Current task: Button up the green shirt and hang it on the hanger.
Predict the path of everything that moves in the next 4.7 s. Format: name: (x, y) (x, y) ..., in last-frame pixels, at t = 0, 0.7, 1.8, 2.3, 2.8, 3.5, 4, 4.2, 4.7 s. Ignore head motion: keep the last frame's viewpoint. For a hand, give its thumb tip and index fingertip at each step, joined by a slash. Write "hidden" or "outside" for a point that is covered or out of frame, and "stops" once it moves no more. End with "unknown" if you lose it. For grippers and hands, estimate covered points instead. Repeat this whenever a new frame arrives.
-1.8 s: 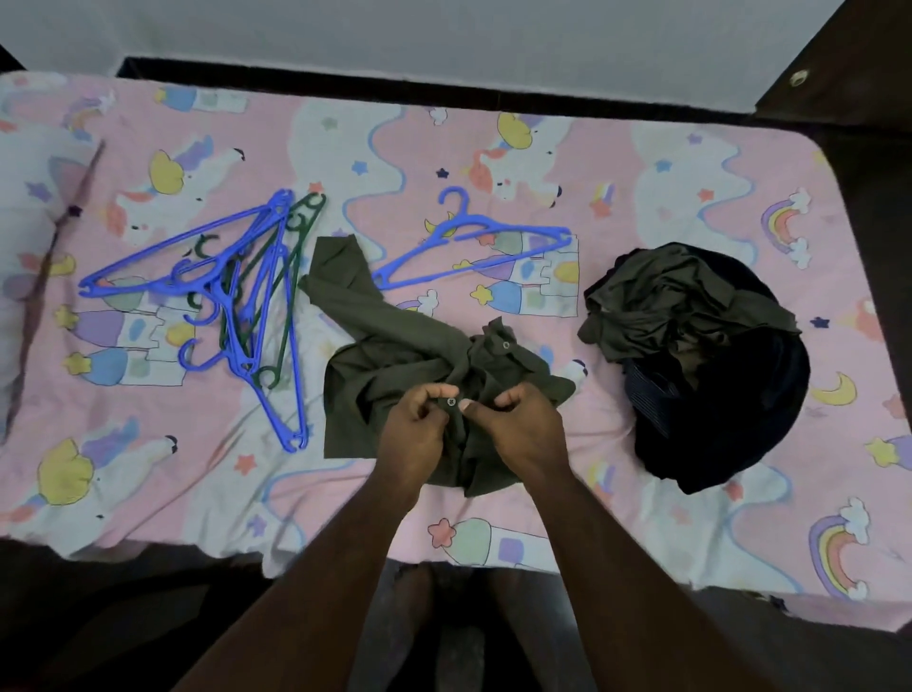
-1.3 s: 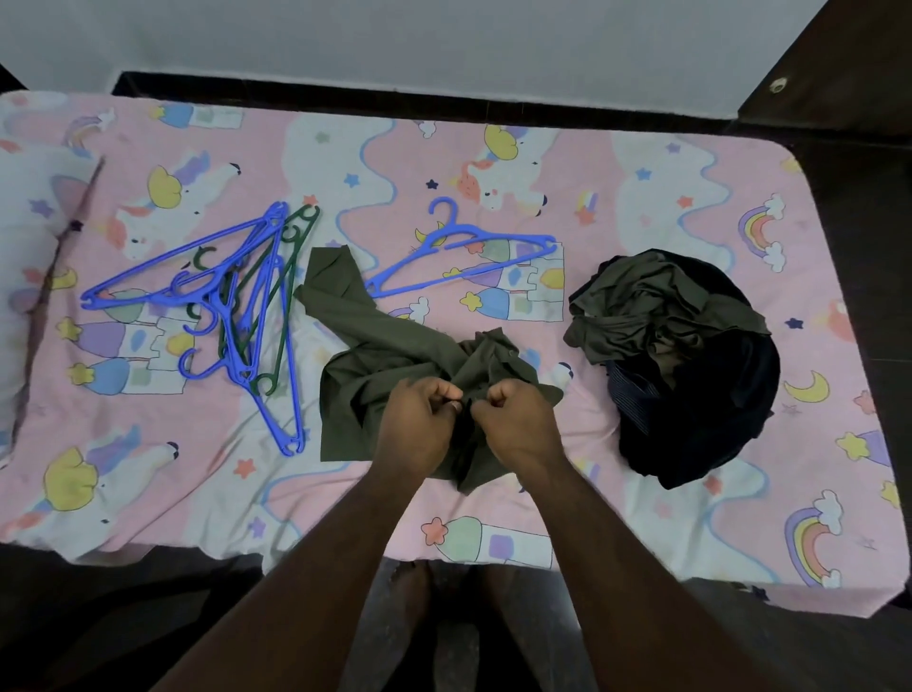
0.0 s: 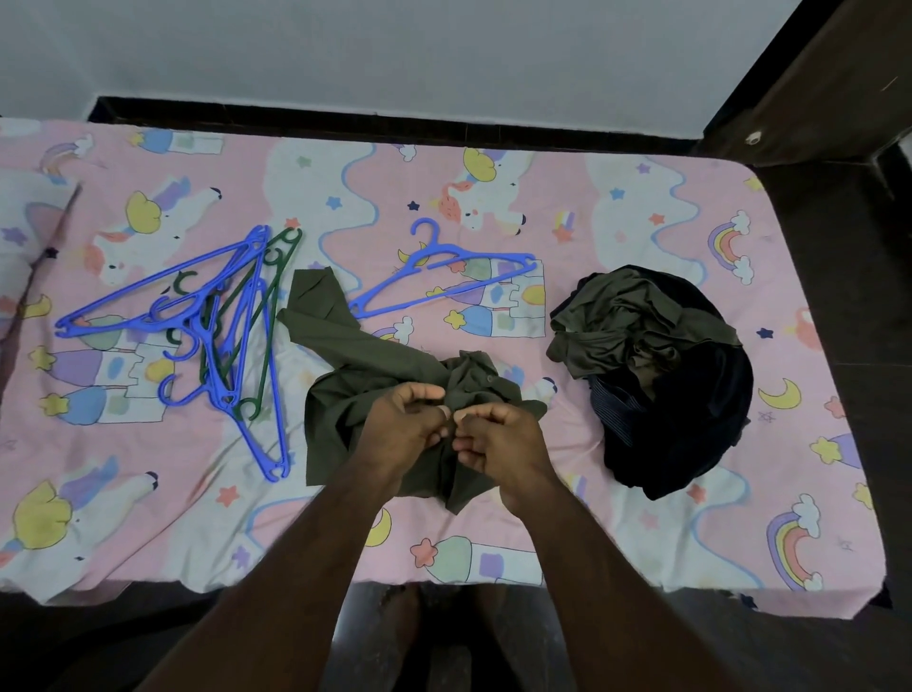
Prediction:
olive green button-up shirt: (423, 411) (431, 407) (441, 421) (431, 432) (436, 433) (431, 413) (423, 400) (419, 398) (399, 386)
left hand: (442, 411)/(442, 397) (431, 358)/(428, 352) (407, 337)/(411, 320) (387, 377)/(386, 369) (410, 384)/(405, 369) (368, 354)/(371, 361) (360, 326)/(360, 325) (343, 311)/(331, 330) (195, 177)/(204, 163)
right hand: (460, 416)/(457, 418) (465, 384)/(467, 403) (509, 369)/(502, 349) (481, 412)/(461, 409) (503, 396)/(517, 377) (504, 345)/(516, 342) (519, 314)/(538, 311) (535, 300)/(557, 296) (592, 274)/(590, 232)

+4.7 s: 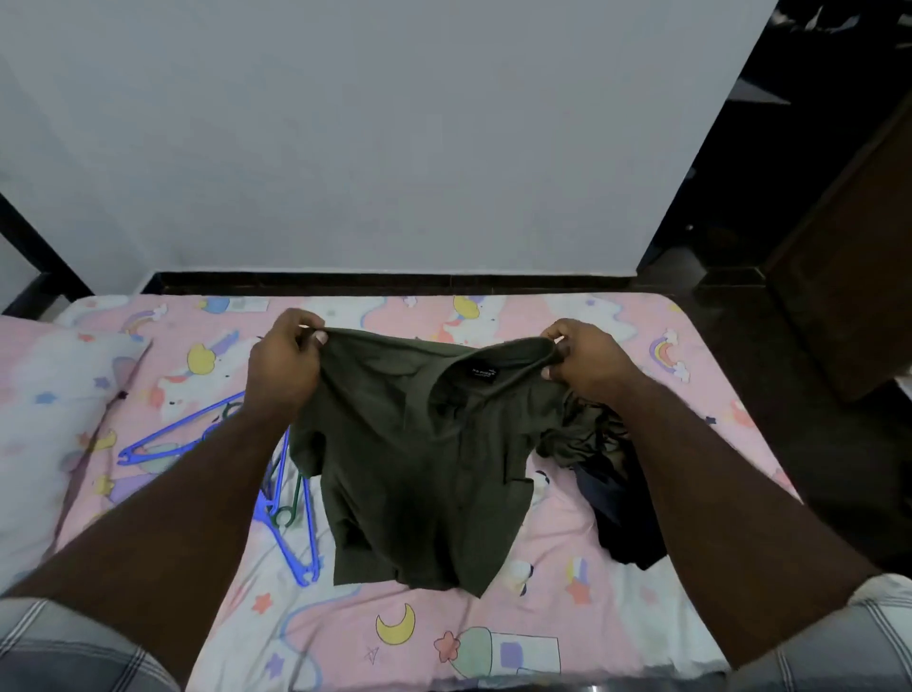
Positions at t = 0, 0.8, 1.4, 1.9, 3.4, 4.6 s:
olive green button-up shirt: (435, 457) (443, 387) (445, 384) (453, 427) (439, 385) (437, 414)
left hand: (315, 336)/(320, 328) (313, 230)/(297, 222) (267, 183)/(254, 196) (255, 225)/(268, 235) (179, 156)/(201, 176) (208, 196)/(223, 221)
right hand: (549, 376)/(544, 352) (620, 190)/(608, 177) (627, 194)/(607, 191) (553, 304)/(558, 273) (579, 279)/(600, 257) (609, 253)/(631, 266)

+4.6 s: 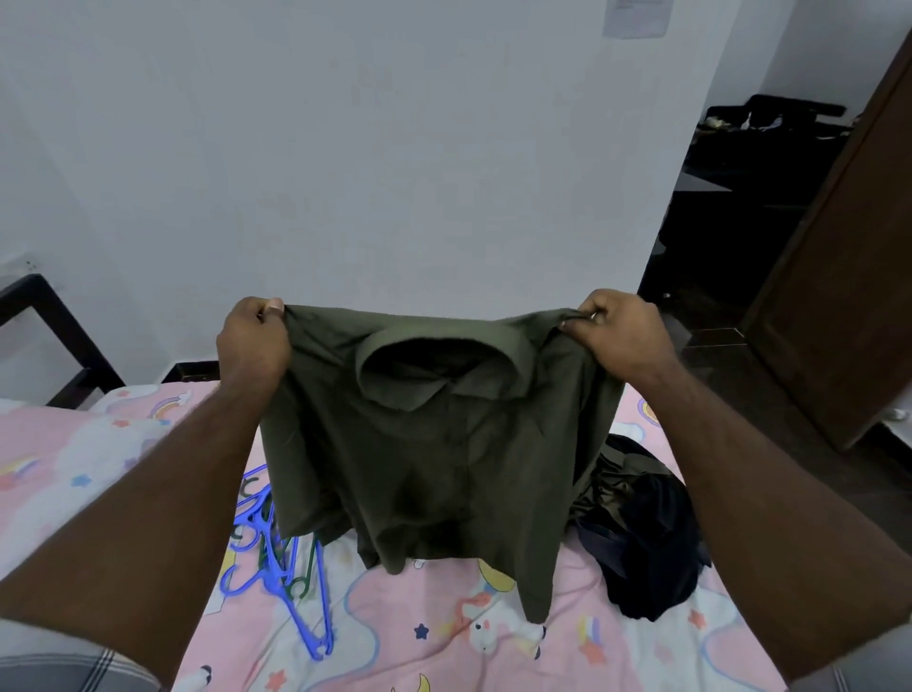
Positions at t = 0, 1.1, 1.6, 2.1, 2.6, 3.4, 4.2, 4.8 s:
olive green button-up shirt: (442, 449) (465, 466) (468, 496) (472, 508) (466, 517) (470, 548) (466, 550) (464, 553)
left hand: (269, 297)/(276, 314) (355, 351)/(357, 356) (393, 405)/(395, 413) (410, 472)/(400, 466) (393, 580)/(379, 574) (363, 627)/(350, 628) (371, 636)/(368, 635) (408, 684)/outside
right hand: (564, 321)/(581, 329) (552, 355)/(557, 360) (527, 409)/(525, 416) (527, 447)/(539, 432) (528, 585)/(561, 582) (583, 643)/(589, 645) outside/(489, 690) outside

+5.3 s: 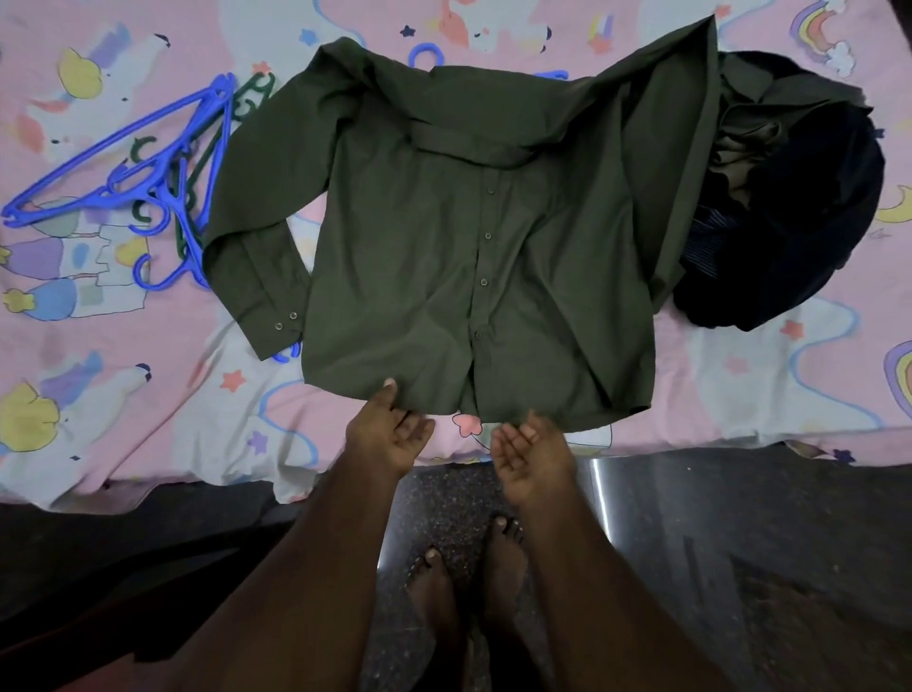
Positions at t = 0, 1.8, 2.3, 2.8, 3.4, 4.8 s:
olive green button-up shirt: (477, 243) (472, 274) (469, 267) stops
blue plastic hanger: (442, 63) (442, 63) (442, 63) (442, 63) (454, 91) (397, 177)
left hand: (399, 378)/(409, 388) (310, 428)/(316, 430) (375, 345)/(385, 352) (425, 203)/(421, 213) (427, 90)/(412, 91) (407, 210)/(396, 207)

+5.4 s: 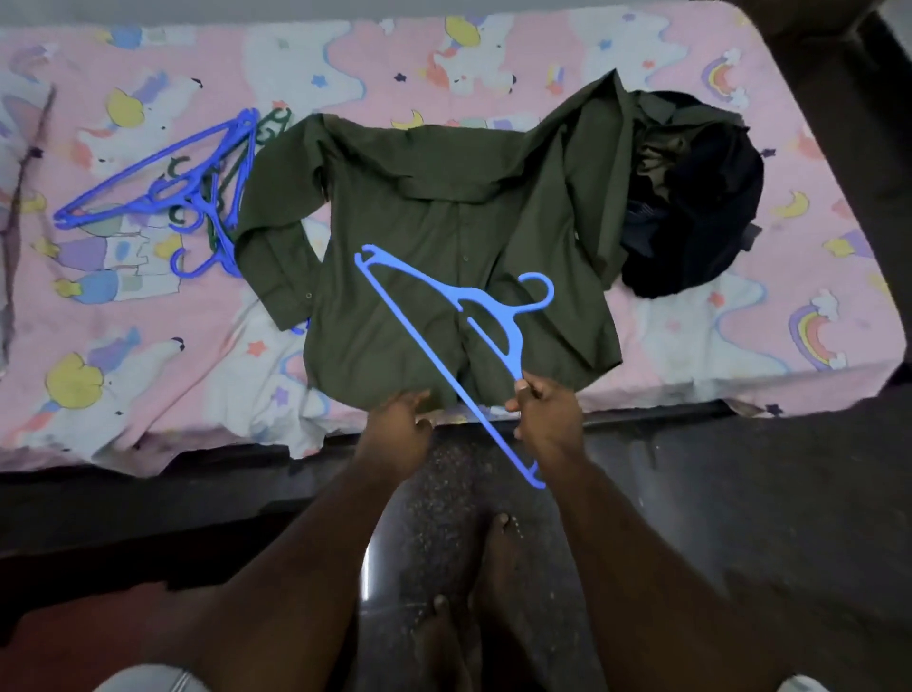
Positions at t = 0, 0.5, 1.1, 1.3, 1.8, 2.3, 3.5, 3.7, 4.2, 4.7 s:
olive green button-up shirt: (456, 257) (456, 257) (459, 255) (458, 258) (462, 263) (460, 273) (460, 268) (463, 267) (473, 260) (495, 258)
blue plastic hanger: (463, 340) (496, 386) (505, 432) (514, 452) (467, 449) (436, 407) (415, 400) (413, 402) (420, 410) (492, 363)
left hand: (428, 418)/(425, 398) (443, 460)/(438, 407) (424, 424)/(417, 370) (425, 388)/(413, 348) (426, 399)/(421, 357) (422, 464)/(427, 462) (400, 458)/(404, 439) (398, 458)/(403, 442) (410, 469)/(410, 453) (470, 379)/(463, 366)
right hand: (522, 381)/(519, 374) (541, 438)/(535, 428) (549, 501)/(542, 486) (555, 521)/(549, 507) (499, 515)/(491, 504) (460, 451)/(452, 441) (492, 392)/(489, 387) (514, 369)/(509, 372) (561, 318)/(557, 317) (551, 344)/(546, 345)

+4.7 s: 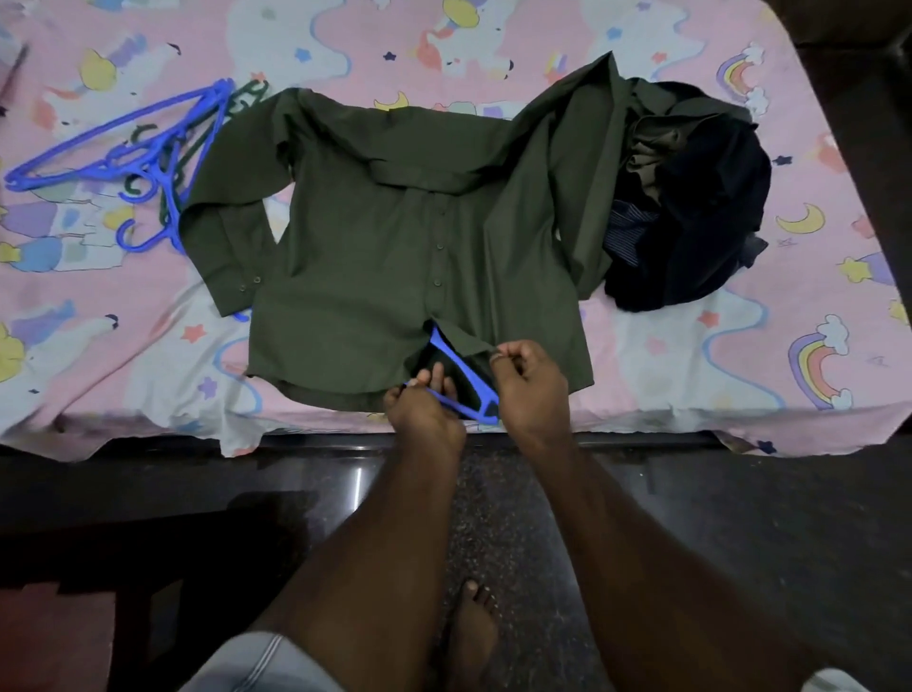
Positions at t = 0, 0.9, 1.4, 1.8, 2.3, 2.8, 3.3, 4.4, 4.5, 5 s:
olive green button-up shirt: (428, 250) (429, 240) (412, 225) (409, 221) (420, 228) (427, 220) (424, 208) (420, 216) stops
left hand: (415, 387)/(410, 372) (399, 359)/(397, 345) (380, 349)/(359, 366) (403, 366)/(396, 365) (377, 303)/(376, 279) (376, 236)/(368, 223) (401, 283)/(403, 281) (404, 326)/(412, 285) (401, 301)/(403, 279) (405, 291)/(404, 281)
right hand: (500, 355)/(496, 356) (473, 341)/(475, 334) (507, 329)/(528, 318) (549, 311)/(561, 297) (456, 280)/(456, 278) (466, 248)/(468, 225) (456, 285)/(454, 283) (454, 314)/(464, 288) (455, 303)/(457, 292) (454, 270)/(459, 274)

